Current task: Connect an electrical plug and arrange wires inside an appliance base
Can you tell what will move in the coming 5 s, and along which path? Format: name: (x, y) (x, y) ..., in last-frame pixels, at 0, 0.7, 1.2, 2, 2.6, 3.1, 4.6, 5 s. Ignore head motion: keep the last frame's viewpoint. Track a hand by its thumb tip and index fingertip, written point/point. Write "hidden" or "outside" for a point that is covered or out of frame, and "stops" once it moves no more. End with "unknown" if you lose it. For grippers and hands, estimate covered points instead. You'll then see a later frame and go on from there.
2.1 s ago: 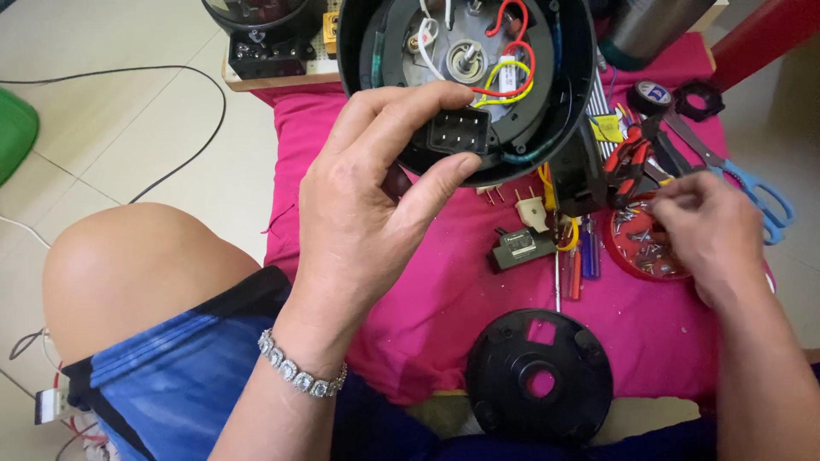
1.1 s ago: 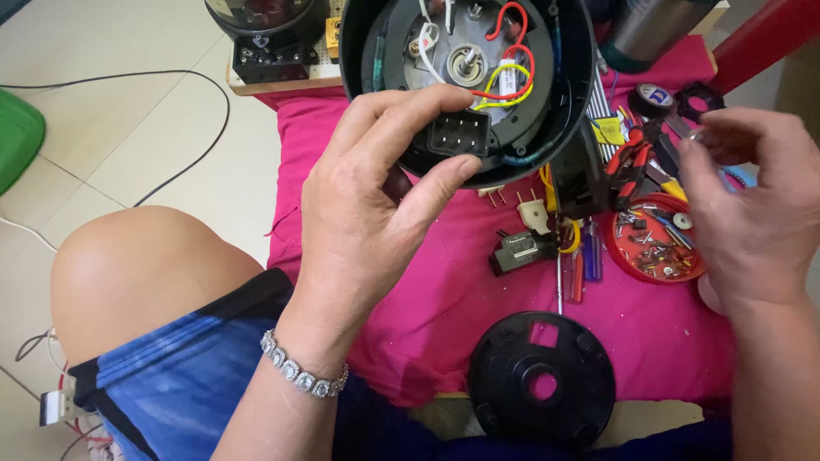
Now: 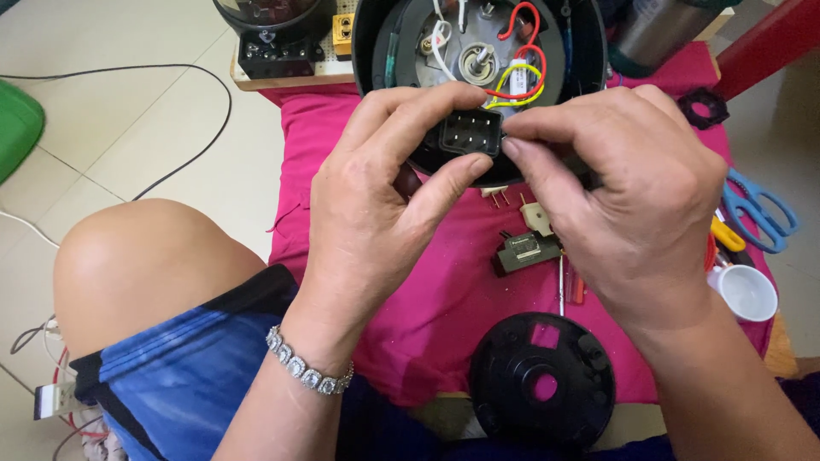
small silver screw: (504, 133) (509, 131) (507, 139) (507, 139) (508, 139) (510, 140) (505, 138) (513, 112)
left hand: (481, 166)/(473, 94) (487, 166)/(478, 96) (483, 166)/(475, 94) (483, 169)/(479, 97) (485, 169)/(477, 96) (483, 170)/(479, 98) (481, 170)/(478, 92) (469, 149)/(466, 80)
right hand: (516, 146)/(515, 123) (522, 145)/(523, 121) (520, 152)/(524, 129) (519, 153)/(525, 127) (523, 153)/(527, 133) (518, 156)/(529, 124) (521, 149)/(524, 128) (577, 127)/(577, 94)

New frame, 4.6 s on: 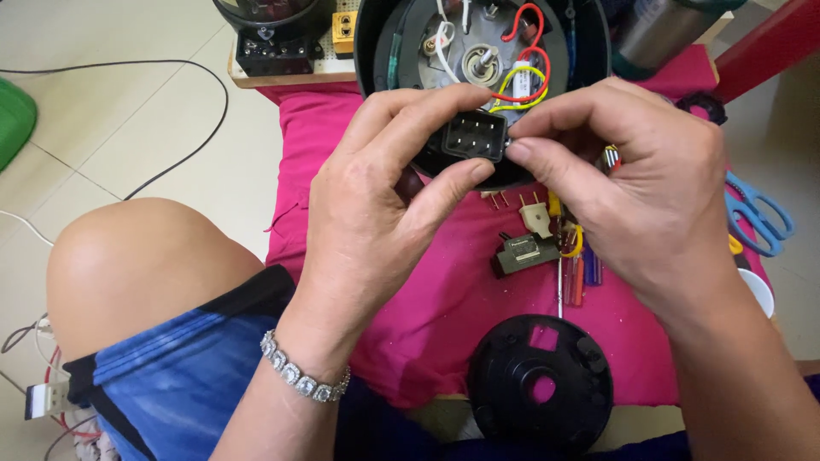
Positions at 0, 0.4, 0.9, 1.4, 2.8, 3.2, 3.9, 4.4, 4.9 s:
small silver screw: (509, 140) (521, 119) stops
left hand: (484, 172)/(481, 94) (471, 151)/(470, 82) (462, 127)/(463, 63) (468, 124)/(470, 59) (475, 130)/(471, 65) (479, 132)/(474, 66) stops
right hand: (523, 151)/(526, 130) (578, 130)/(578, 97) (616, 180)/(609, 160) (675, 178)/(669, 164) (664, 244)/(656, 232) (653, 241)/(655, 234) (643, 246)/(644, 234) (642, 243)/(641, 235) (664, 233)/(659, 229)

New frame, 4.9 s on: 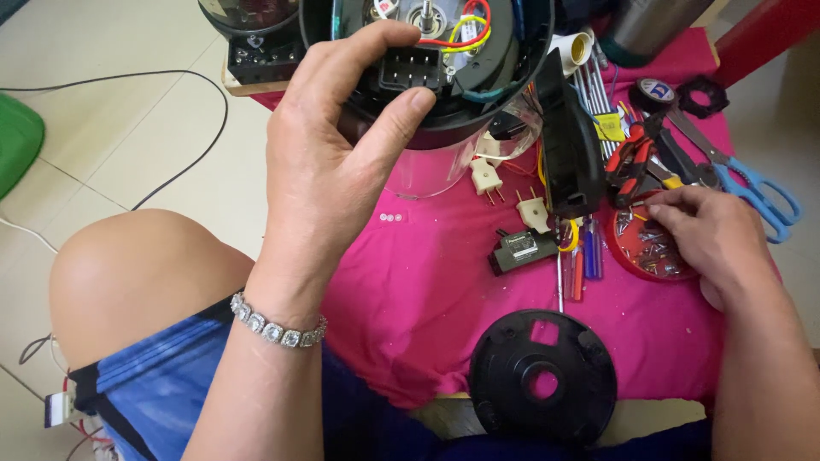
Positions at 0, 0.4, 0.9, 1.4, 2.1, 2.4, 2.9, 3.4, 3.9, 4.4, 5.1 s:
left hand: (425, 98)/(409, 33) (426, 99)/(411, 33) (427, 97)/(411, 31) (428, 99)/(413, 33) (428, 102)/(413, 35) (426, 105)/(411, 38) (428, 104)/(413, 37) (430, 101)/(415, 37) (428, 105)/(413, 38) (430, 106)/(415, 40) (427, 118)/(412, 49)
right hand: (657, 211)/(653, 208) (656, 212)/(651, 210) (666, 210)/(663, 202) (680, 197)/(663, 193) (657, 200)/(651, 184) (653, 207)/(653, 192) (650, 208)/(653, 194) (650, 206)/(653, 193) (649, 208)/(654, 193) (643, 229)/(640, 213) (471, 96)/(464, 72)

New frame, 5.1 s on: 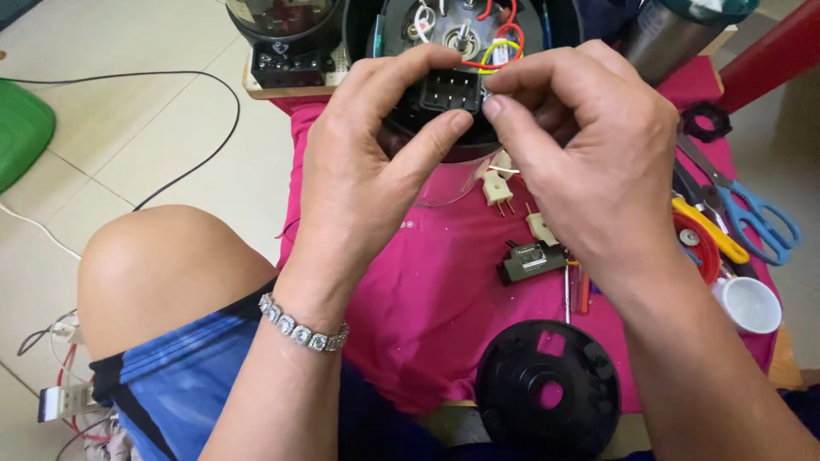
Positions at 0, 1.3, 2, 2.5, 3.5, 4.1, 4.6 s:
small silver screw: (486, 93) (489, 87) (519, 69) hidden hidden hidden hidden
right hand: (502, 106)/(497, 83) (502, 98)/(497, 81) (529, 79)/(532, 65) (671, 237)/(679, 245) (662, 261)/(655, 264) (641, 261)/(652, 259) (651, 257)/(648, 250)

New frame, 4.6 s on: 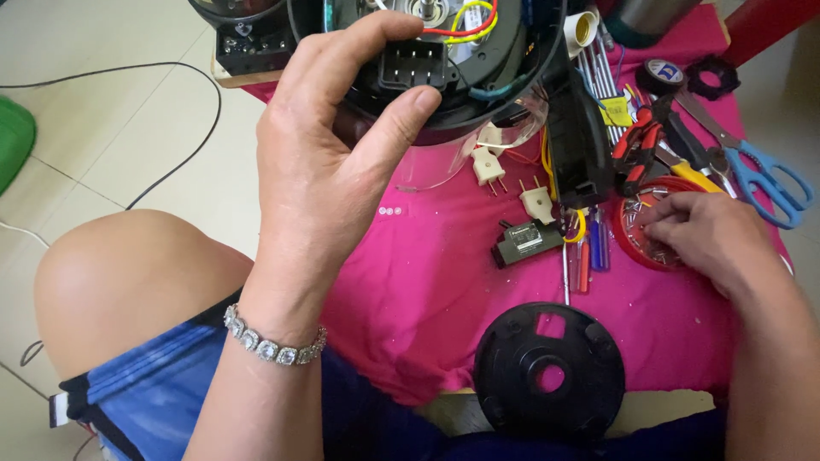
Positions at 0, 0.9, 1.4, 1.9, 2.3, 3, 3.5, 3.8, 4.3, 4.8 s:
black round appliance base with wiring and clear jar: (427, 35) (428, 36) (425, 36) (424, 33) (425, 34) (427, 33) (427, 34) (430, 32) (408, 26) (387, 18)
small silver screw: hidden hidden hidden hidden hidden (664, 202) (678, 164) (676, 156) (508, 36) (458, 68)
left hand: (432, 100)/(411, 25) (434, 100)/(413, 24) (430, 100)/(413, 28) (428, 102)/(410, 26) (430, 100)/(412, 26) (432, 99)/(414, 26) (432, 98)/(414, 24) (434, 98)/(417, 24) (422, 102)/(394, 26) (411, 109)/(386, 32)
right hand: (651, 233)/(648, 226) (640, 222)/(645, 215) (643, 226)/(640, 221) (663, 225)/(659, 211) (660, 222)/(655, 213) (672, 201)/(671, 197) (681, 180)/(687, 161) (684, 174)/(686, 151) (517, 55)/(527, 14) (481, 76)/(473, 47)

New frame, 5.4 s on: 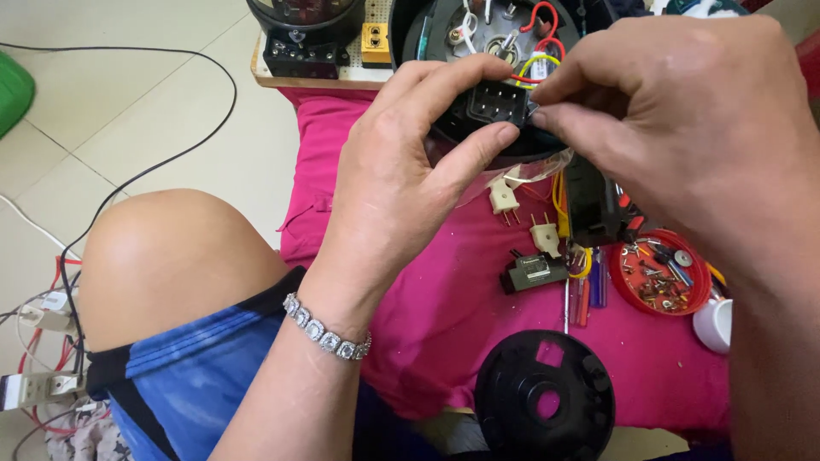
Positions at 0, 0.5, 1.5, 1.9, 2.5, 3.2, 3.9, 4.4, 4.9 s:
small silver screw: (532, 110) (528, 112) (530, 108) (531, 113) (532, 111) (534, 114) (561, 102) stops
right hand: (560, 108)/(544, 87) (547, 119)/(544, 89) (548, 115)/(550, 87) (554, 127)/(549, 104) (547, 128)/(552, 106) (550, 128)/(553, 110) (572, 114)/(580, 85) stops

